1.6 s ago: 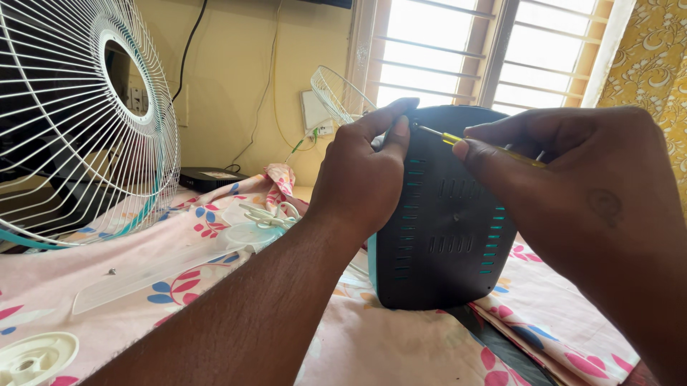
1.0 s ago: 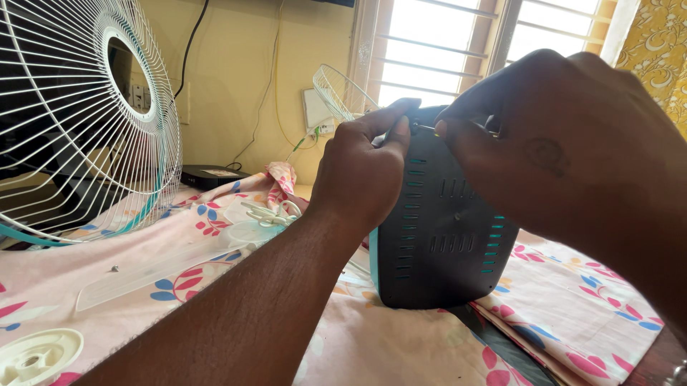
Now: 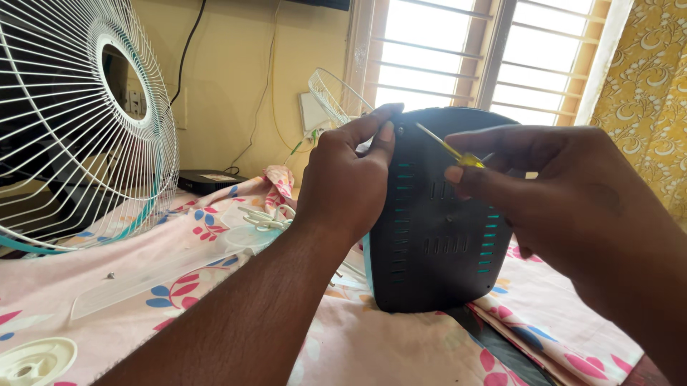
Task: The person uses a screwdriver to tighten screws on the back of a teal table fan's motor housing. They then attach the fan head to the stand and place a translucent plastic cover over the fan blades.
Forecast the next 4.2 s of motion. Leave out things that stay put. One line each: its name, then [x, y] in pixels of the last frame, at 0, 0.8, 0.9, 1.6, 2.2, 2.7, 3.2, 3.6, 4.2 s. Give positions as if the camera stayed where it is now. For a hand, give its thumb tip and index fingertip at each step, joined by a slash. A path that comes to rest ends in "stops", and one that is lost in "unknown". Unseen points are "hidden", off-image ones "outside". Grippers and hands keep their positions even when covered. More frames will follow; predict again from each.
yellow screwdriver: [464, 158] [470, 139] [467, 136] [452, 119] [426, 149] [451, 162] [468, 136] [465, 136] [460, 136]
right hand: [457, 178]/[462, 159] [455, 152]/[453, 131] [456, 148]/[459, 129] [447, 134]/[449, 125] [450, 152]/[420, 154] [450, 170]/[444, 183] [451, 147]/[454, 122] [450, 148]/[452, 125] [444, 150]/[445, 125]

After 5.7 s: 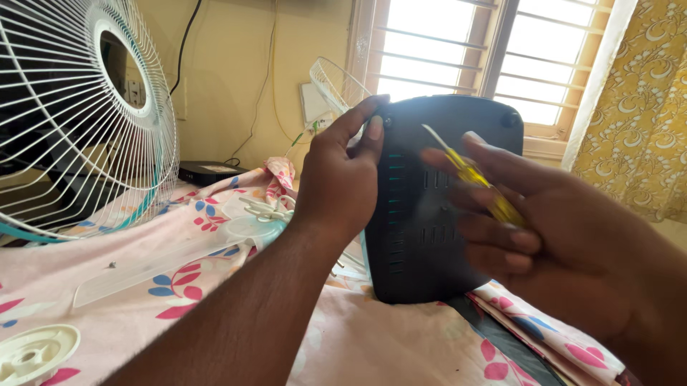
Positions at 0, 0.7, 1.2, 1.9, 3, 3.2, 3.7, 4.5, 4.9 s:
yellow screwdriver: [473, 177] [521, 238] [508, 242] [509, 248] [460, 225] [443, 246] [483, 183] [469, 180] [476, 192]
teal table fan with black base plate: [438, 199] [437, 185] [428, 200] [423, 197] [357, 164] [315, 179] [316, 179] [317, 163] [327, 154]
left hand: [381, 118]/[387, 98] [385, 215]/[375, 173] [370, 230]/[363, 210] [331, 191]/[339, 185] [209, 87]/[257, 158] [178, 84]/[230, 129] [259, 137]/[172, 142] [266, 149]/[205, 61] [258, 130]/[227, 39]
right hand: [485, 152]/[450, 172] [486, 241]/[485, 225] [475, 245]/[463, 240] [471, 263]/[460, 230] [396, 279]/[420, 213] [382, 285]/[399, 243] [446, 220]/[466, 197] [442, 194]/[447, 188] [451, 201]/[455, 196]

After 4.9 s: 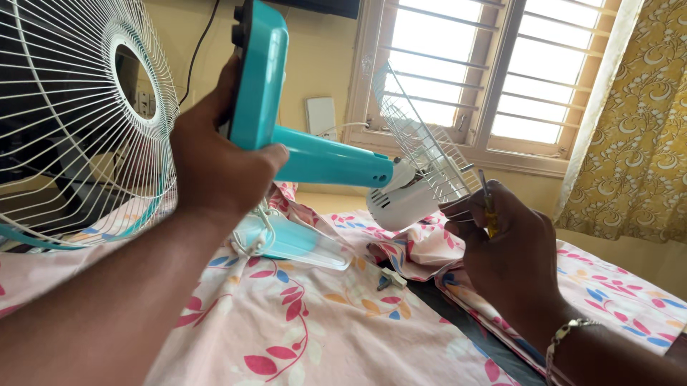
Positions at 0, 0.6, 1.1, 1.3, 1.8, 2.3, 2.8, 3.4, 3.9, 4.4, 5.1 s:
yellow screwdriver: [488, 208] [387, 269] [399, 267] [431, 263] [435, 267] [447, 302] [456, 310] hidden hidden hidden hidden
teal table fan with black base plate: [341, 165] [331, 172] [335, 194] [339, 193] [340, 183] [339, 189] [338, 206] [343, 197] [341, 190] [338, 203] [333, 208]
white plastic knob bolt: [393, 279] [403, 284] [412, 289] [415, 291] [403, 295] [413, 315] [413, 315] [376, 243] [375, 227] [374, 226] [368, 222]
left hand: [275, 141]/[251, 53] [263, 136]/[261, 75] [265, 163]/[245, 118] [270, 168]/[230, 99] [279, 147]/[247, 49] [267, 165]/[234, 61] [298, 181]/[228, 76] [281, 145]/[253, 99] [308, 128]/[290, 71] [291, 152]/[274, 96] [276, 165]/[237, 81]
right hand: [463, 215]/[467, 211] [388, 279]/[381, 269] [403, 298]/[407, 279] [403, 303]/[419, 302] [407, 308]/[413, 304] [436, 328]/[421, 283] [424, 306]/[408, 274] [390, 239]/[378, 243] [387, 231]/[379, 236] [377, 227]/[370, 228] [373, 223]/[367, 224]

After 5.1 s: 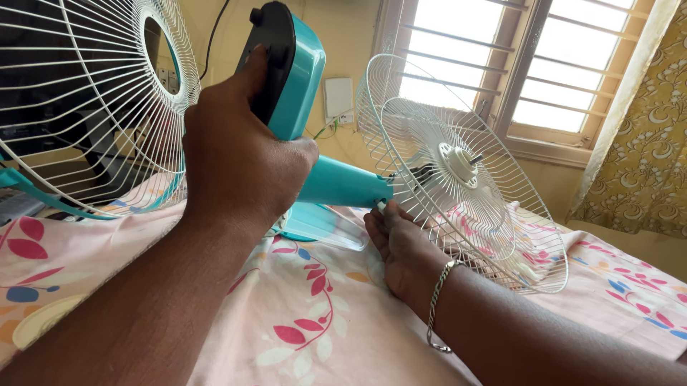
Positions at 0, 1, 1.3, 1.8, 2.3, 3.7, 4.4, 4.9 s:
left hand: [297, 139]/[262, 49] [300, 139]/[264, 50] [303, 136]/[270, 46] [303, 137]/[268, 49] [305, 138]/[264, 46] [311, 133]/[270, 45] stops

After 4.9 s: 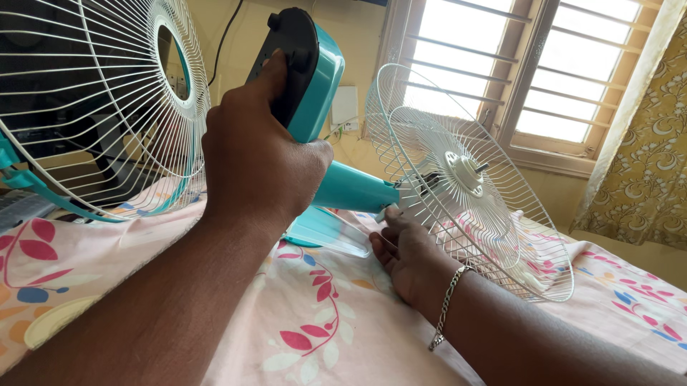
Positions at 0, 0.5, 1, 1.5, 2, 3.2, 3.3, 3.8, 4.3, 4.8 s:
left hand: [317, 140]/[279, 51] [319, 138]/[284, 51] [318, 139]/[286, 58] [323, 138]/[298, 67] [304, 143]/[271, 62] [284, 193]/[241, 102] [286, 194]/[241, 102] [291, 194]/[238, 104] [292, 190]/[243, 115] [291, 196]/[249, 126]
right hand: [392, 212]/[386, 220] [387, 213]/[379, 220] [402, 198]/[379, 225] [392, 205]/[382, 211] [380, 215]/[383, 213] [369, 217]/[369, 230] [377, 212]/[372, 233] [370, 230]/[371, 248] [368, 231]/[378, 237] [365, 231]/[389, 215]

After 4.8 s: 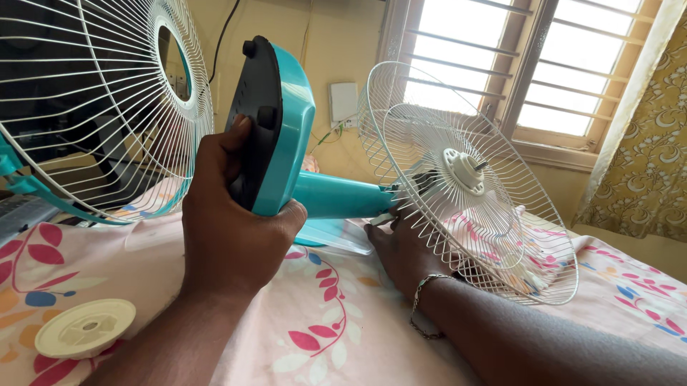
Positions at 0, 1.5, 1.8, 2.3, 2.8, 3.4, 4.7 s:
teal table fan with black base plate: [354, 198] [354, 196] [353, 193] [350, 190] [344, 188] stops
white plastic knob bolt: [381, 219] [381, 219] [381, 215] [381, 209] [378, 209] [372, 201] [372, 201]
left hand: [294, 199]/[252, 130] [293, 187]/[251, 117] [299, 175]/[257, 107] [300, 170]/[258, 99] [294, 171]/[253, 100] [296, 138]/[261, 83] [197, 250]/[199, 247]
right hand: [369, 231]/[393, 214] [382, 197]/[385, 217] [387, 186]/[396, 213] [397, 191]/[376, 224] [399, 194]/[364, 215] [428, 312]/[420, 281] [481, 320]/[460, 301]

